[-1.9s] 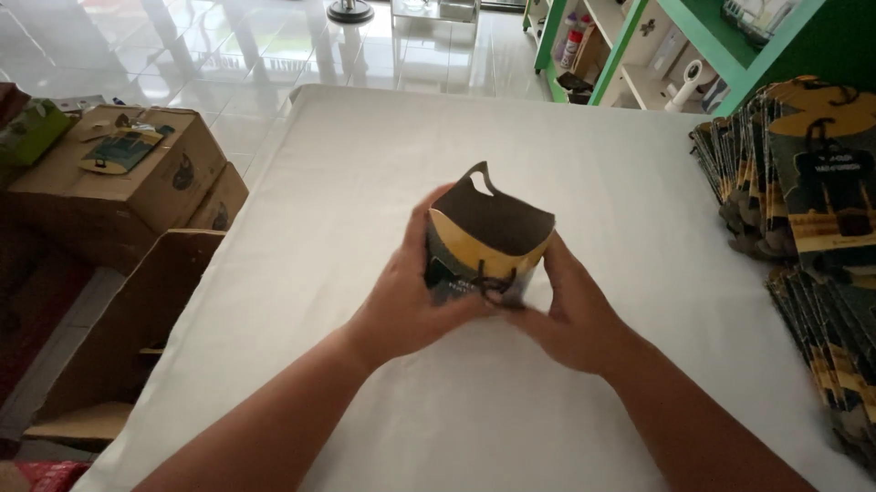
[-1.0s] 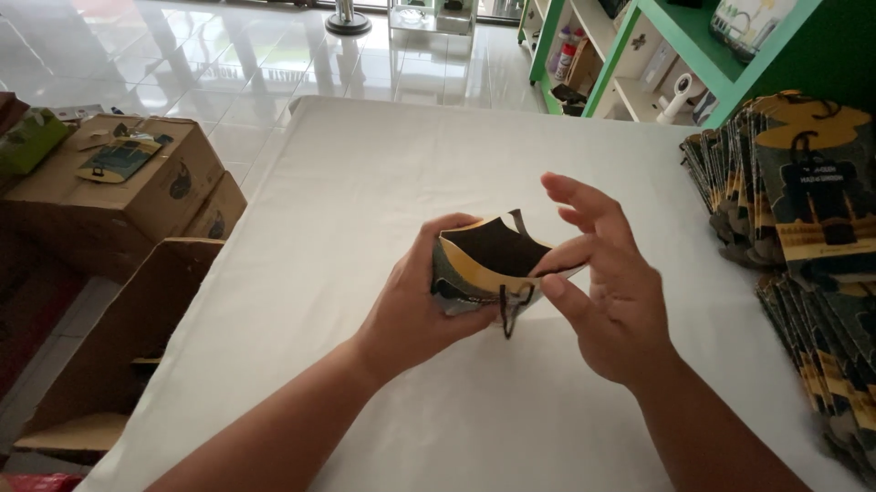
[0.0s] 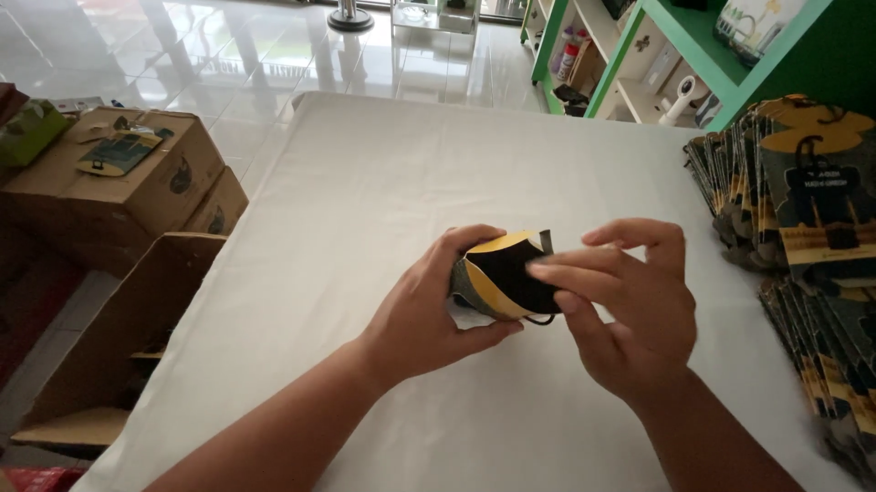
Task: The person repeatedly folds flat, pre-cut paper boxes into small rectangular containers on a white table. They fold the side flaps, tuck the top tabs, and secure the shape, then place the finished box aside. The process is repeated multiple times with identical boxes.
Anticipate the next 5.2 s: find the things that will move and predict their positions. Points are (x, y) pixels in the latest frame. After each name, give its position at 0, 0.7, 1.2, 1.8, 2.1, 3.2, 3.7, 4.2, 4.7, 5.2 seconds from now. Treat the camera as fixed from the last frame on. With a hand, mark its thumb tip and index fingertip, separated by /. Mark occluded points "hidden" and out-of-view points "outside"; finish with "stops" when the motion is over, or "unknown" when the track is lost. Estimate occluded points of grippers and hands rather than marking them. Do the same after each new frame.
green and yellow paper gift box: (504, 279) (490, 267) (489, 275) (496, 278) (493, 275) (482, 273) (456, 256) (480, 285) (489, 269) (490, 282)
left hand: (518, 325)/(497, 239) (509, 305)/(455, 206) (477, 274)/(477, 230) (486, 287)/(483, 246) (483, 284)/(483, 237) (465, 261)/(440, 234) (462, 259)/(465, 209) (471, 272)/(486, 242) (449, 263)/(487, 242) (504, 320)/(493, 253)
right hand: (576, 293)/(541, 278) (540, 264)/(554, 226) (546, 256)/(547, 220) (550, 271)/(551, 240) (547, 262)/(550, 227) (537, 259)/(536, 228) (506, 352)/(503, 238) (524, 281)/(520, 242) (551, 269)/(502, 239) (501, 280)/(501, 260)

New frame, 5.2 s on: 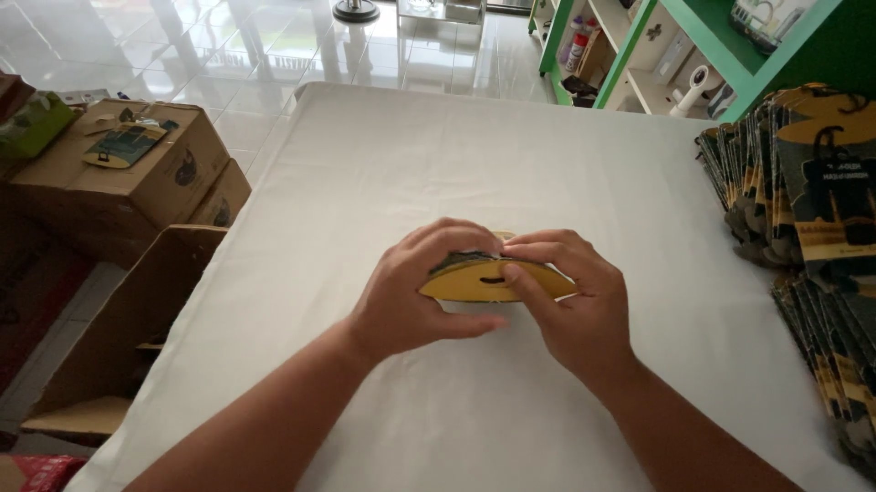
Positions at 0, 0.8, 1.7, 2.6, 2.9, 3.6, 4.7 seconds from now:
green and yellow paper gift box: (493, 276) (480, 267) (496, 266) (507, 237) (487, 234) (516, 237) (436, 293)
left hand: (507, 314)/(496, 245) (503, 306)/(502, 263) (476, 257)/(459, 190) (478, 264)/(455, 207) (498, 292)/(473, 204) (510, 294)/(469, 226) (454, 223)/(433, 219)
right hand: (505, 273)/(504, 253) (505, 279)/(508, 263) (548, 264)/(575, 192) (514, 255)/(526, 208) (526, 255)/(533, 195) (520, 238)/(546, 219) outside

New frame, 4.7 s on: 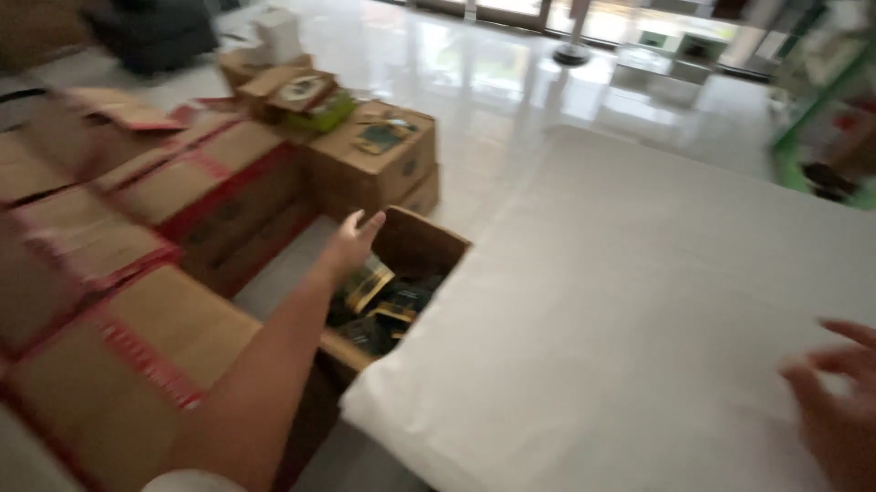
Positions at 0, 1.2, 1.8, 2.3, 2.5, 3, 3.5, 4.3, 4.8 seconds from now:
green and yellow paper gift box: hidden (789, 310) (824, 194) (420, 205) (394, 228) (455, 198) (434, 215) (409, 236) (421, 225)
left hand: (382, 213)/(361, 211) (375, 277)/(359, 225) (381, 277)/(359, 219) (343, 207)/(368, 198) (355, 216)/(371, 205) (347, 218)/(354, 194) (377, 238)/(387, 212) (442, 315)/(380, 182) (430, 293)/(375, 184)
right hand: (785, 346)/(785, 366) (835, 389)/(817, 364) (848, 200)/(863, 185) (461, 233)/(458, 218) (470, 237)/(468, 208) (497, 225)/(483, 208) (467, 235)/(451, 220) (423, 266)/(429, 204) (460, 253)/(530, 178)

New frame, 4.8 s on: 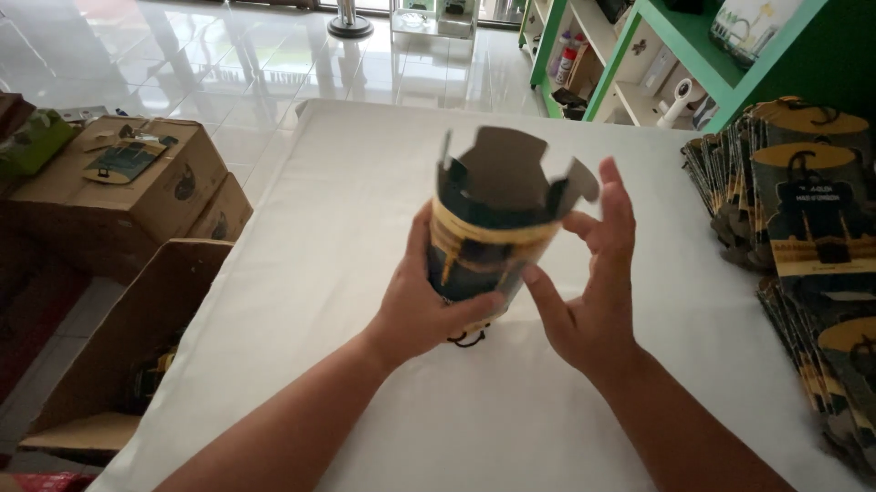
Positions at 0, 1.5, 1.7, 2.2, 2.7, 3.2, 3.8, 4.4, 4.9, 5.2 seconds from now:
green and yellow paper gift box: (493, 235) (500, 263) (500, 262) (496, 260) (504, 250) (503, 251) (503, 252) (521, 241) (496, 243) (494, 246)
left hand: (501, 300)/(450, 196) (450, 250)/(465, 242) (447, 251)/(463, 240) (473, 275)/(475, 213) (493, 299)/(494, 271) (479, 290)/(486, 281) (481, 291)/(487, 279) (502, 295)/(499, 239) (516, 323)/(521, 267) (514, 310)/(493, 275)
right hand: (531, 263)/(605, 191) (558, 249)/(550, 242) (558, 256)/(549, 241) (534, 306)/(551, 276) (512, 308)/(536, 266) (519, 287)/(525, 265) (510, 293)/(527, 266) (550, 248)/(562, 217) (532, 297)/(537, 276) (518, 305)/(533, 278)

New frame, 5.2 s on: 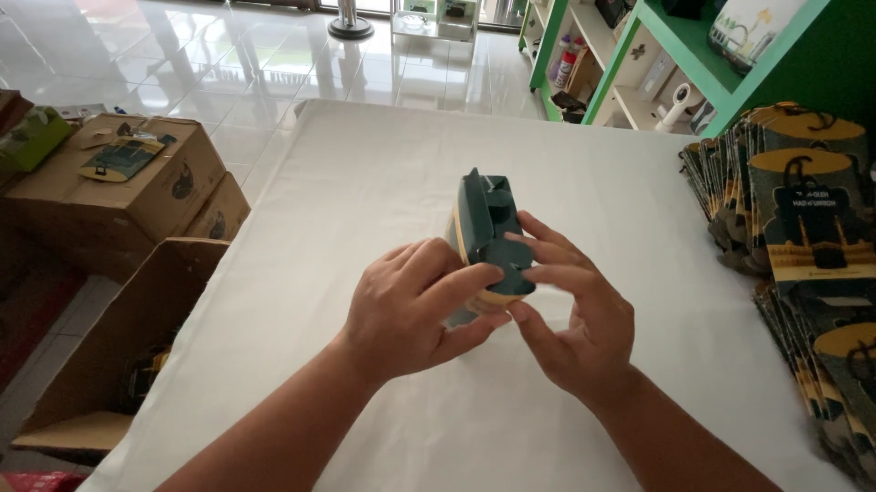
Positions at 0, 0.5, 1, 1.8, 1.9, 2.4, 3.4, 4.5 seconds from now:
green and yellow paper gift box: (490, 246) (486, 245) (486, 246) (485, 248) (492, 251) (516, 248) (516, 251) (483, 253)
left hand: (510, 311)/(490, 275) (498, 304)/(488, 294) (498, 311)/(486, 302) (483, 276)/(449, 244) (485, 275)/(457, 245) (487, 275)/(493, 258) (494, 293)/(481, 270) (490, 289)/(498, 280)
right hand: (514, 306)/(529, 279) (515, 303)/(513, 282) (512, 306)/(490, 291) (536, 325)/(542, 276) (548, 290)/(564, 262) (511, 278)/(516, 250) (522, 278)/(522, 276) (501, 284)/(501, 256)

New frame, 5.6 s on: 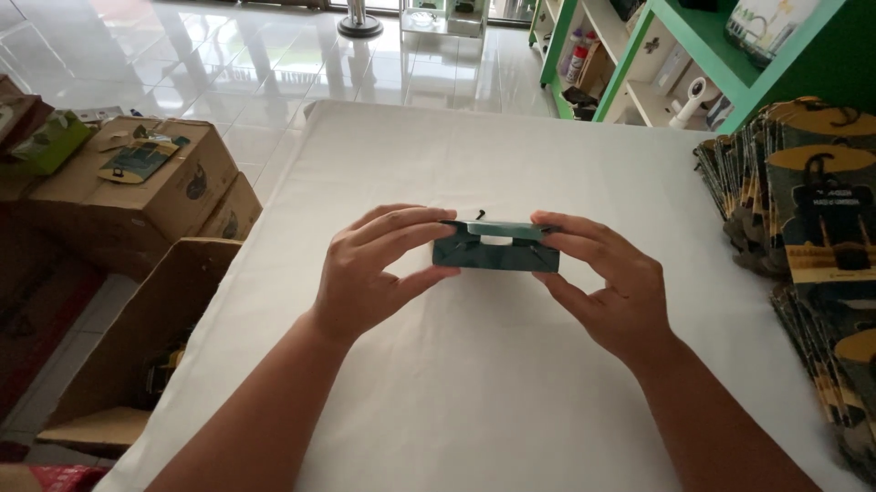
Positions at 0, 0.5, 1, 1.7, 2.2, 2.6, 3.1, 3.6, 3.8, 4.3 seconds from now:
green and yellow paper gift box: (495, 246) (497, 251) (511, 277) (482, 248) (509, 271) (512, 268) (510, 271) (501, 247) (505, 245) (505, 238)
left hand: (460, 270)/(454, 228) (470, 269)/(431, 225) (510, 342)/(511, 281) (505, 308)/(485, 241) (507, 326)/(498, 296) (506, 322)/(489, 289) (512, 328)/(493, 292) (519, 331)/(493, 251) (483, 285)/(473, 216) (463, 259)/(467, 226)
right hand: (535, 272)/(538, 235) (519, 300)/(526, 251) (535, 299)/(547, 222) (507, 301)/(523, 226) (517, 297)/(528, 259) (529, 278)/(544, 258) (524, 284)/(536, 258) (502, 310)/(557, 227) (534, 285)/(563, 223) (542, 265)/(553, 231)

